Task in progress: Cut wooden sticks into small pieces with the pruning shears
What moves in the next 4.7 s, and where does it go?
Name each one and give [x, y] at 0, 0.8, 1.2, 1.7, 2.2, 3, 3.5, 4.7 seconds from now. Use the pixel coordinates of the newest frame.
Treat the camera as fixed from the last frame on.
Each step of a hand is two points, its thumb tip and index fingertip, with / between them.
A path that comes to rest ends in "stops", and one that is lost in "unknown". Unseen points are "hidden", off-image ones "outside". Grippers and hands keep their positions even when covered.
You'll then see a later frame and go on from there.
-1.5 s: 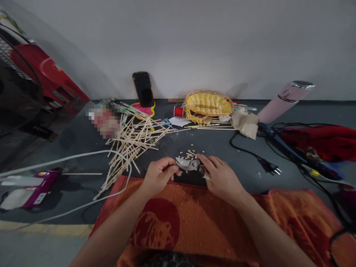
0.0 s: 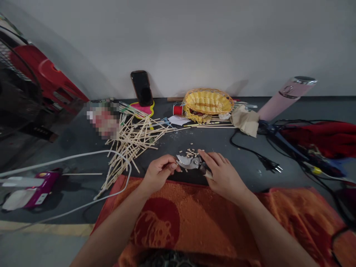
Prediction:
pruning shears with red and white handles: [197, 163] [197, 163] [197, 164] [198, 163] [197, 164] [214, 151] [215, 150] [218, 150]
left hand: [176, 164]/[178, 170] [177, 164]/[177, 172] [177, 165]/[178, 173] [178, 166]/[178, 174] [178, 166]/[179, 173] [181, 166]/[183, 166] [180, 164]/[181, 165] [174, 158]/[178, 160]
right hand: [207, 171]/[199, 151] [208, 170]/[200, 151] [208, 169]/[199, 153] [208, 170]/[200, 150] [209, 169]/[199, 153] [215, 159]/[219, 148] [218, 158]/[221, 160] [217, 157]/[215, 156]

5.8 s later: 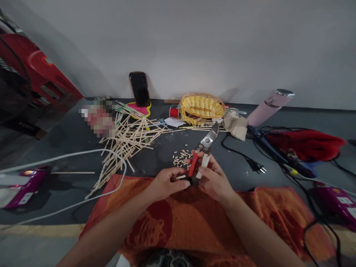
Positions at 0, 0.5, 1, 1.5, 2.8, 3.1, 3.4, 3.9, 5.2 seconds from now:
pruning shears with red and white handles: [202, 151] [207, 153] [202, 157] [189, 161] stops
short wooden stick: [181, 177] [178, 172] [168, 153] [170, 156] [170, 161] stops
left hand: [190, 185]/[191, 178] [186, 177]/[184, 174] [167, 155]/[168, 157] [170, 157]/[170, 160] [173, 162]/[173, 165] [171, 162]/[173, 165] [172, 161]/[173, 164] [172, 162]/[173, 165] [173, 161]/[174, 167]
right hand: [200, 166]/[200, 154] [206, 172]/[209, 164] [207, 170]/[200, 164] [199, 172]/[191, 162] [197, 174]/[191, 153] [196, 174]/[191, 153] [196, 174]/[190, 153] [196, 175]/[190, 154] [201, 174]/[191, 156]

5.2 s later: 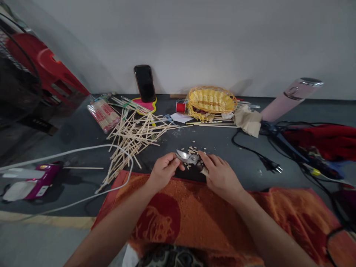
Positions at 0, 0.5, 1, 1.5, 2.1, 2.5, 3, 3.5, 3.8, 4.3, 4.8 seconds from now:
pruning shears with red and white handles: [196, 160] [196, 163] [198, 167] [197, 161] [197, 163] [209, 156] [225, 155] stops
short wooden stick: [177, 158] [177, 164] [178, 168] [177, 161] [178, 165] [170, 154] [190, 168] [191, 171] [189, 166] [191, 168] [191, 171]
left hand: [181, 159]/[182, 165] [181, 163]/[179, 170] [184, 168]/[182, 174] [181, 162]/[183, 166] [180, 165]/[180, 169] [171, 158]/[172, 164] [187, 168]/[190, 169] [185, 169]/[190, 172] [186, 167]/[188, 167] [188, 168]/[190, 168] [191, 170]/[192, 172]
right hand: [209, 172]/[199, 153] [207, 173]/[196, 155] [210, 174]/[196, 157] [208, 171]/[199, 151] [210, 172]/[197, 154] [214, 163]/[209, 144] [208, 163]/[205, 168] [198, 173]/[195, 184] [198, 170]/[196, 177] [196, 171]/[193, 175] [195, 174]/[195, 179]

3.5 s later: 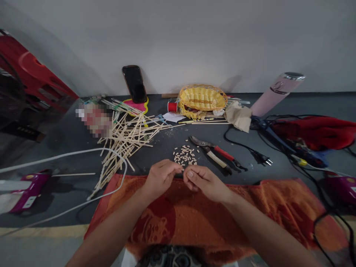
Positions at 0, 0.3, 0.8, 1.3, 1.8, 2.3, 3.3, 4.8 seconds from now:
pruning shears with red and white handles: [215, 152] [215, 152] [215, 152] [215, 152] [215, 152] [212, 150] [195, 156] [192, 157]
short wooden stick: [183, 170] [181, 165] [183, 167] [184, 170] [185, 171] [180, 166] [171, 156] [172, 159]
left hand: [177, 169]/[182, 171] [178, 166]/[181, 166] [181, 167]/[182, 167] [183, 169]/[184, 171] [183, 171]/[184, 173] [178, 166]/[179, 166] [171, 159]/[173, 157] [172, 161]/[175, 160]
right hand: [189, 172]/[187, 183] [189, 169]/[188, 176] [188, 170]/[186, 174] [187, 173]/[187, 178] [187, 172]/[188, 175] [211, 157]/[214, 153] [205, 165]/[199, 160] [199, 165]/[194, 161]

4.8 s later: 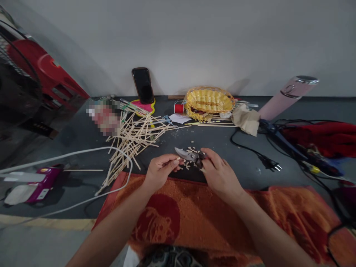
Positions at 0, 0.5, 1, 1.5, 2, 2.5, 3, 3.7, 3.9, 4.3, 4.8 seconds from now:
pruning shears with red and white handles: [199, 158] [197, 160] [197, 159] [197, 159] [197, 158] [201, 156] [216, 150] [221, 155] stops
short wooden stick: [179, 159] [175, 160] [177, 160] [178, 160] [178, 159] [180, 158] [181, 159] [179, 156] [179, 155] [183, 160] [189, 169]
left hand: [179, 161]/[182, 160] [178, 159]/[181, 161] [179, 160]/[182, 162] [179, 161]/[181, 164] [180, 161]/[182, 162] [179, 161]/[183, 161] [179, 161]/[183, 157] [179, 158]/[179, 155] [179, 158]/[179, 156] [183, 162]/[184, 161] [190, 169]/[190, 172]
right hand: [205, 166]/[200, 163] [207, 169]/[200, 160] [203, 167]/[197, 160] [203, 168]/[198, 162] [204, 167]/[199, 161] [208, 164]/[205, 160] [216, 157]/[218, 151] [196, 164]/[192, 162] [191, 167]/[189, 166] [198, 163]/[193, 164] [196, 172]/[191, 168]

